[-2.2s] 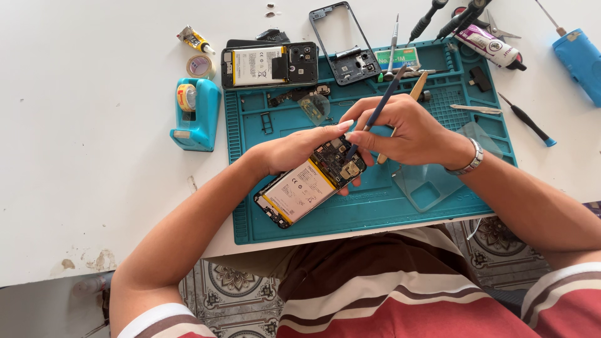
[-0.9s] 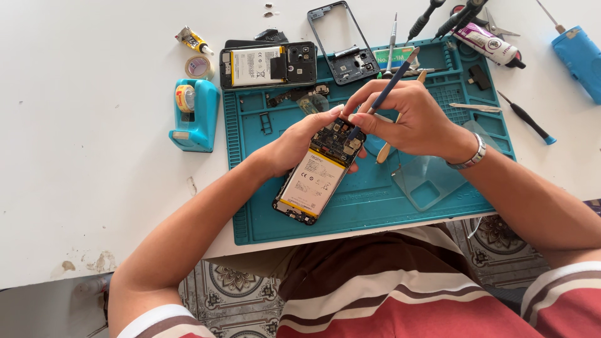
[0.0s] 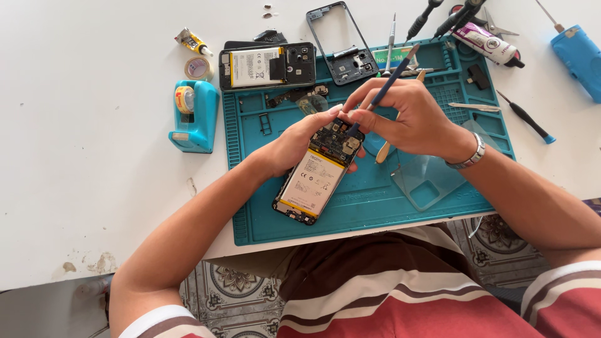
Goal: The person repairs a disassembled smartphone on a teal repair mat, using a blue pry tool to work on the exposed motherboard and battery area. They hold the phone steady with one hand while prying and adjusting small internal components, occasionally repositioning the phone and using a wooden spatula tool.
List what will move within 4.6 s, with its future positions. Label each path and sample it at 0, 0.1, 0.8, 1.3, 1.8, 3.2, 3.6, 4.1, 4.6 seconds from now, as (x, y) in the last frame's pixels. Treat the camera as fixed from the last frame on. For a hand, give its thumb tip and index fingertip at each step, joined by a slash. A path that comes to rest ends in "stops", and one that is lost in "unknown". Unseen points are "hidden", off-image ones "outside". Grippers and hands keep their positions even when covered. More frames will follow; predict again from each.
right hand: (355, 118)/(353, 120) (352, 122)/(354, 123) (357, 115)/(352, 118) (362, 106)/(363, 115) (358, 117)/(361, 123) (359, 124)/(361, 129) stops

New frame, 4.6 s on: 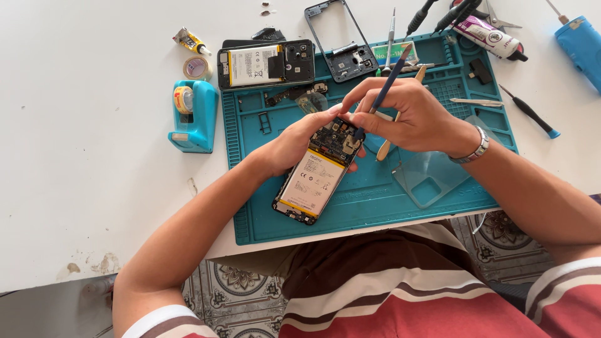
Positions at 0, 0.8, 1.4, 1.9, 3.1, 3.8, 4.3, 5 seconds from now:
opened smartphone with exposed battery and motherboard: (318, 170) (318, 169) (318, 170) (319, 170) (319, 170) (316, 156) stops
blue-handled pry tool: (384, 92) (383, 93) (383, 93) (383, 92) (379, 87) (409, 104) (408, 113) (410, 111)
left hand: (331, 106)/(360, 128) (330, 106)/(360, 125) (330, 105)/(360, 126) (331, 106)/(360, 128) (332, 105)/(358, 128) (304, 94)/(352, 107) (308, 94)/(351, 108) (313, 96)/(353, 105)
right hand: (356, 122)/(360, 126) (357, 122)/(362, 127) (358, 123)/(365, 128) (358, 122)/(367, 128) (357, 122)/(362, 125) (356, 118)/(364, 112) (356, 123)/(365, 120) (358, 123)/(367, 120)

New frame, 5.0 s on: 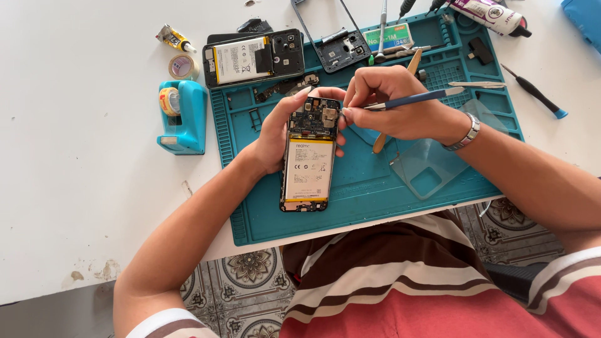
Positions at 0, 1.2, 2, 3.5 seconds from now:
blue-handled pry tool: (406, 100) (416, 113) stops
left hand: (302, 90)/(346, 96) (334, 117)/(336, 112) stops
right hand: (351, 115)/(361, 111) (351, 124)/(363, 127) (356, 124)/(366, 129) (360, 126)/(367, 129)

